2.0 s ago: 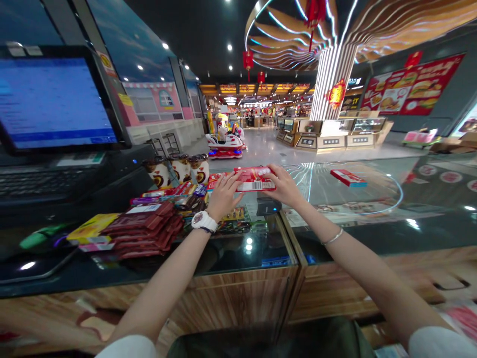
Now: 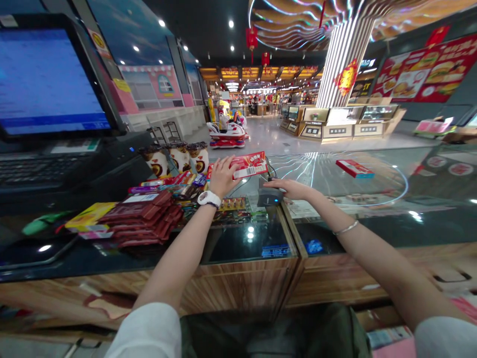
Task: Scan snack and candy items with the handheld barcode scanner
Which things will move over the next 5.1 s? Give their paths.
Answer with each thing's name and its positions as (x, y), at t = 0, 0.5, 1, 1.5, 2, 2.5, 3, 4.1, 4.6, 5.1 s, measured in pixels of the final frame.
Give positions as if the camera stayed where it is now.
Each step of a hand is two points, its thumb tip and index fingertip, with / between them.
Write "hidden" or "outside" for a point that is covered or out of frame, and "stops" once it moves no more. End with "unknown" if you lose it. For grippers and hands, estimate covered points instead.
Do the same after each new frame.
red snack box: (247, 165) (247, 164) (243, 164) (242, 162) (240, 162) (239, 162) (240, 162) (245, 162) (252, 162) (264, 168)
black handheld barcode scanner: (271, 195) (270, 191) (272, 168) (279, 161) (267, 175) (268, 172) (268, 172) (271, 191) (267, 186) (267, 186)
left hand: (240, 178)/(240, 168) (239, 177)/(239, 168) (239, 176)/(237, 168) (236, 175)/(235, 166) (235, 175)/(233, 166) (234, 176)/(232, 166) (234, 175)/(233, 166) (238, 176)/(237, 167) (243, 175)/(242, 165) (254, 181)/(255, 171)
right hand: (283, 193)/(263, 187) (280, 188)/(262, 182) (275, 180)/(269, 166) (279, 173)/(278, 166) (271, 184)/(272, 184) (271, 181)/(275, 184) (271, 181)/(275, 184) (283, 196)/(269, 187) (283, 175)/(272, 165) (280, 180)/(271, 166)

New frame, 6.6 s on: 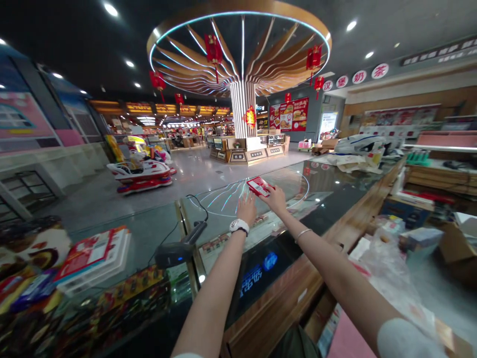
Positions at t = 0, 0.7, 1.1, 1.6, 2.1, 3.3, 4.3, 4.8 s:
red snack box: (259, 187) (257, 188) (257, 188) (259, 198) stops
red snack box: (91, 252) (91, 252) (91, 252) (91, 252) (91, 252) (91, 252) (91, 252) (93, 267)
left hand: (253, 207)/(255, 194) (255, 210)/(254, 201) (256, 210)/(255, 202) (255, 209)/(254, 201) (248, 208)/(246, 196) (124, 272)/(115, 250) (110, 288)/(109, 265) (95, 281)/(108, 275)
right hand: (260, 195)/(265, 188) (260, 193)/(264, 189) (259, 194)/(264, 190) (259, 195)/(264, 188) (254, 200)/(253, 187) (141, 274)/(116, 258) (133, 269)/(116, 263) (114, 277)/(111, 277)

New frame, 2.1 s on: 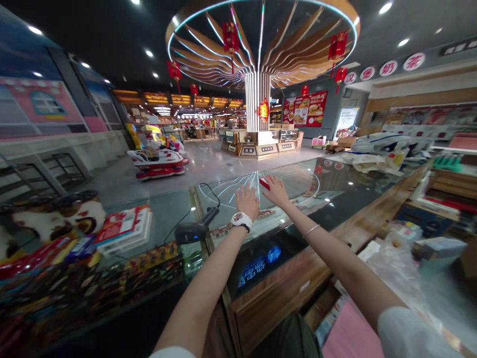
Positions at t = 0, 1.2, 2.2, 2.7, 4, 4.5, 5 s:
red snack box: (121, 223) (121, 223) (121, 223) (123, 236) (162, 225) (169, 219) (172, 214)
left hand: (258, 198)/(256, 187) (148, 242)/(141, 224) (136, 254)/(135, 236) (125, 247)/(134, 243) (132, 242)/(147, 234) (159, 243)/(156, 213) (165, 231)/(167, 210)
right hand: (263, 191)/(263, 179) (162, 245)/(142, 230) (154, 242)/(140, 235) (139, 246)/(137, 245) (185, 233)/(180, 214) (188, 228)/(183, 210) (191, 221)/(181, 206)

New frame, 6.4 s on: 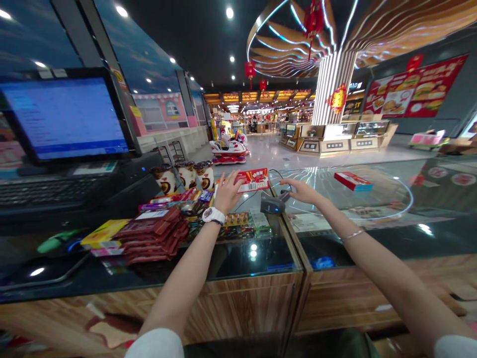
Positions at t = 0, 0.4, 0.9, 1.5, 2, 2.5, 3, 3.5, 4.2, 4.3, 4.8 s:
black handheld barcode scanner: (274, 204) (274, 205) (274, 197) (283, 176) (274, 191) (274, 189) (274, 188) (272, 196) (272, 203) (272, 203) (267, 198)
right hand: (290, 192)/(276, 184) (284, 205)/(270, 199) (282, 200)/(271, 192) (283, 188)/(282, 180) (278, 201)/(277, 196) (277, 199)/(277, 195) (277, 199)/(278, 195) (280, 204)/(271, 193) (280, 210)/(269, 198) (282, 209)/(268, 197) (281, 193)/(277, 184)

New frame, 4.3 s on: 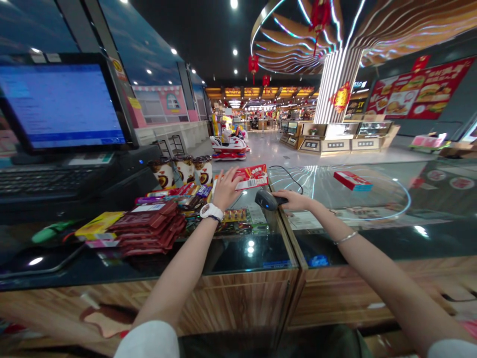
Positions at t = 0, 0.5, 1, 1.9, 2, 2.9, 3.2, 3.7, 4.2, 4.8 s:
red snack box: (250, 177) (255, 177) (267, 182) (345, 176) (350, 174) (352, 165) (350, 168) (350, 168) (353, 175) (353, 175)
left hand: (241, 189)/(244, 181) (246, 189)/(249, 180) (254, 194)/(257, 185) (321, 185)/(332, 174) (326, 184)/(336, 173) (327, 186)/(334, 176) (331, 190)/(336, 179) (333, 189)/(337, 181) (334, 189)/(338, 179) (335, 189)/(337, 176)
right hand: (280, 207)/(267, 194) (280, 191)/(275, 182) (280, 194)/(274, 179) (345, 196)/(347, 180) (349, 193)/(352, 178) (348, 174)/(357, 170) (348, 176)/(356, 173) (349, 176)/(356, 175) (347, 181)/(352, 171) (340, 189)/(348, 169)

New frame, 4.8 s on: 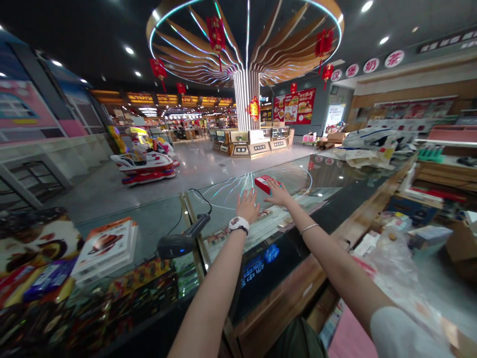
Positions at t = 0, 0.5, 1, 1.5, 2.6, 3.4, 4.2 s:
white Dove chocolate box: (106, 244) (106, 244) (106, 244) (106, 244) (116, 256) (120, 248) (155, 230)
left hand: (258, 203)/(258, 190) (241, 205)/(240, 188) (175, 242)/(171, 219) (91, 266)/(85, 247) (99, 288)/(104, 270) (101, 271)/(118, 246) (117, 260)/(121, 246)
right hand: (264, 200)/(265, 180) (254, 208)/(248, 184) (194, 245)/(177, 216) (136, 272)/(117, 242) (139, 270)/(132, 258) (135, 250)/(116, 235) (187, 222)/(178, 215)

